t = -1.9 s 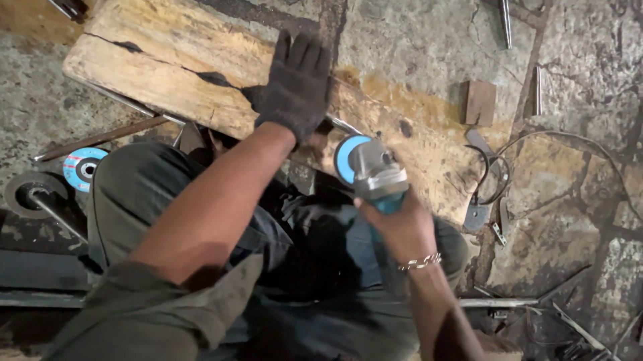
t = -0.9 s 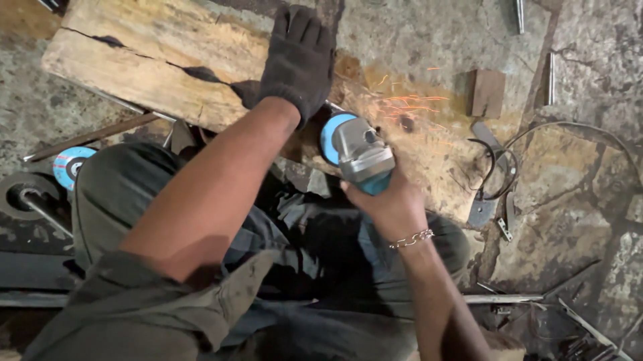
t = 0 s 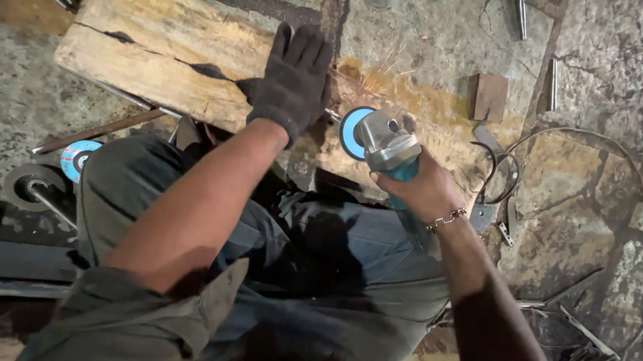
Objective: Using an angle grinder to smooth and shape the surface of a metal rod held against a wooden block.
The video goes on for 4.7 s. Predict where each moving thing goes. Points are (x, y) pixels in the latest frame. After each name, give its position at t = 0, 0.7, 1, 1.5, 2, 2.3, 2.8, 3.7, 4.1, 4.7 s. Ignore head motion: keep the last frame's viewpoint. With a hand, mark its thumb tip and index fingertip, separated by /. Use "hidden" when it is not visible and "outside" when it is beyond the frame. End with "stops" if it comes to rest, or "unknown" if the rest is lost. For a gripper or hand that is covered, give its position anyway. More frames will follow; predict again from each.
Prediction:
teal angle grinder with blue disc: (397, 165) (400, 182) (417, 156) (408, 156) (402, 178) (433, 168) (426, 161) (402, 159) (406, 160) (444, 177)
shiny metal rod: (331, 114) (335, 108) (329, 120) (330, 108) (339, 99) (340, 116) (337, 125) (331, 101) (336, 94) (332, 117)
left hand: (329, 75)/(326, 38) (334, 56)/(329, 22) (326, 91)/(323, 53) (330, 63)/(321, 31) (342, 41)/(326, 26) (336, 86)/(330, 52) (333, 104)/(338, 65) (344, 70)/(327, 68) (353, 61)/(327, 69) (320, 87)/(305, 87)
right hand: (377, 180)/(408, 154) (379, 203)/(413, 163) (395, 176)/(419, 141) (388, 177)/(419, 139) (385, 195)/(417, 156) (406, 189)/(433, 151) (404, 182)/(433, 147) (385, 178)/(420, 136) (388, 180)/(419, 142) (418, 195)/(450, 160)

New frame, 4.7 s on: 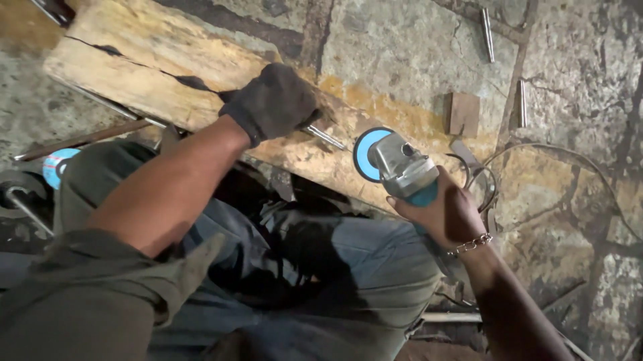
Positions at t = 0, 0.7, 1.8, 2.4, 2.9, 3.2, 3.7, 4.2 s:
teal angle grinder with blue disc: (417, 187) (386, 177) (399, 178) (394, 168) (391, 181) (427, 222) (445, 280) (423, 278)
shiny metal rod: (313, 131) (309, 137) (316, 125) (315, 123) (311, 111) (324, 134) (327, 172) (286, 147)
left hand: (301, 104)/(288, 104) (310, 95)/(305, 66) (316, 85)/(303, 73) (317, 91)/(303, 70) (316, 71)/(307, 64) (328, 120)/(317, 97) (325, 167)/(310, 163) (266, 141)/(272, 143)
right hand: (392, 203)/(423, 171) (368, 197)/(395, 164) (375, 198)/(403, 168) (372, 186)/(401, 154) (374, 203)/(406, 167) (412, 220)/(421, 208) (449, 286)/(445, 260) (414, 279)/(424, 250)

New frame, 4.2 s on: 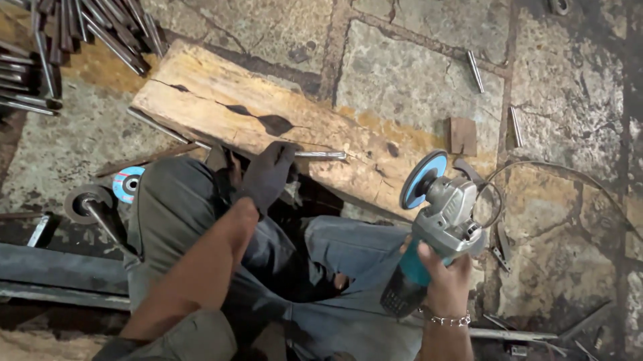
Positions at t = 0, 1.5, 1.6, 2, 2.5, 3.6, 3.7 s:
teal angle grinder with blue disc: (429, 248) (441, 251) stops
shiny metal rod: (309, 154) (350, 240) (346, 250) (337, 255) (326, 249) (276, 247) (282, 252)
left hand: (295, 148)/(299, 153) (356, 287)/(368, 254) (351, 304)/(368, 265) (345, 313)/(368, 269) (348, 305)/(365, 261) (259, 257)/(278, 222) (262, 260)/(280, 225)
right hand: (420, 246)/(428, 226) (433, 248)/(447, 228) (434, 248)/(450, 228) (434, 245)/(447, 230) stops

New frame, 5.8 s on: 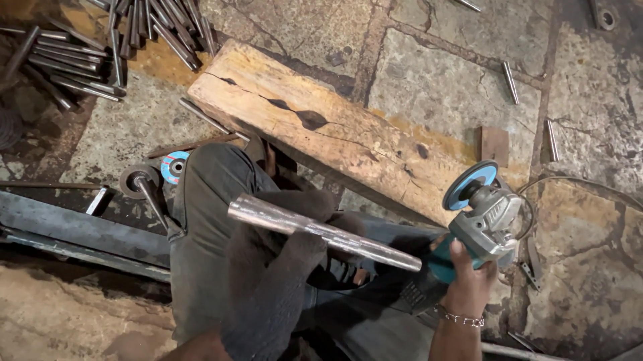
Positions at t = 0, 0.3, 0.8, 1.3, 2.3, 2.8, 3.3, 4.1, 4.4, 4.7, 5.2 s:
teal angle grinder with blue disc: (460, 249) (459, 252) (453, 248) (444, 219) (425, 195) (418, 195) (417, 200) (415, 199) (411, 202) (408, 203) (412, 197)
shiny metal rod: (323, 234) (322, 228) (350, 140) (350, 154) (351, 161) (352, 162) (359, 155) (352, 160) (355, 157) (356, 152) (354, 158)
left hand: (317, 310)/(318, 275) (320, 218)/(317, 199) (355, 139)/(337, 116) (346, 158)/(339, 147) (346, 141)/(340, 115) (348, 137)/(341, 113) (359, 122)/(357, 97) (348, 137)/(346, 111) (360, 125)/(361, 99) (367, 120)/(371, 93) (356, 129)/(360, 103)
right hand: (454, 243)/(472, 229) (453, 244)/(474, 229) (444, 244)/(456, 233) (425, 216)/(439, 206) (405, 202)/(431, 187) (400, 205)/(422, 188) (400, 210)/(431, 195) (400, 206)/(421, 194) (395, 209)/(417, 196) (391, 213)/(416, 199) (393, 204)/(419, 189)

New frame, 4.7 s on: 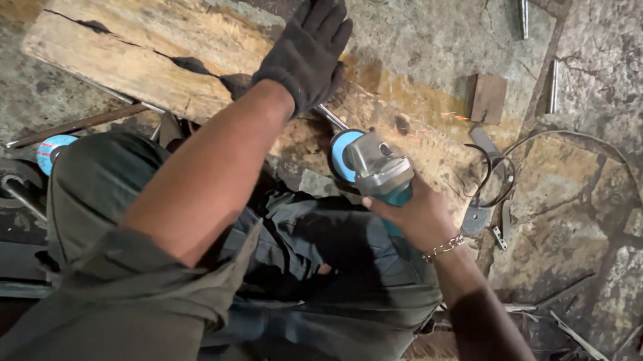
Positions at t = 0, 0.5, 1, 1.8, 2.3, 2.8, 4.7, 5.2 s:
teal angle grinder with blue disc: (389, 188) (395, 184) (392, 180) (408, 194) (439, 257) (445, 273) (428, 241) (422, 236)
shiny metal rod: (325, 112) (322, 122) (325, 118) (333, 103) (358, 142) (349, 163) (353, 166) (351, 160)
left hand: (340, 63)/(347, 16) (323, 78)/(329, 34) (332, 83)/(314, 76) (354, 63)/(318, 85) (344, 145)/(355, 118) (339, 151)/(338, 149) (310, 160)/(321, 140) unknown
right hand: (367, 206)/(400, 177) (372, 199)/(405, 169) (371, 191)/(398, 171) (383, 206)/(414, 188) (468, 263)/(421, 234) (482, 274)/(436, 237) (454, 247)/(417, 222) unknown

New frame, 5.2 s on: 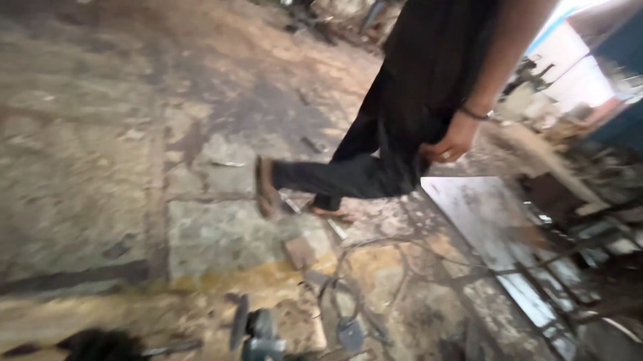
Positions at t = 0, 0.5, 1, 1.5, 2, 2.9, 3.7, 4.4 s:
teal angle grinder with blue disc: outside outside outside outside (220, 355) (201, 360) outside (199, 352)
shiny metal rod: outside outside outside outside outside outside (137, 355) (128, 360)

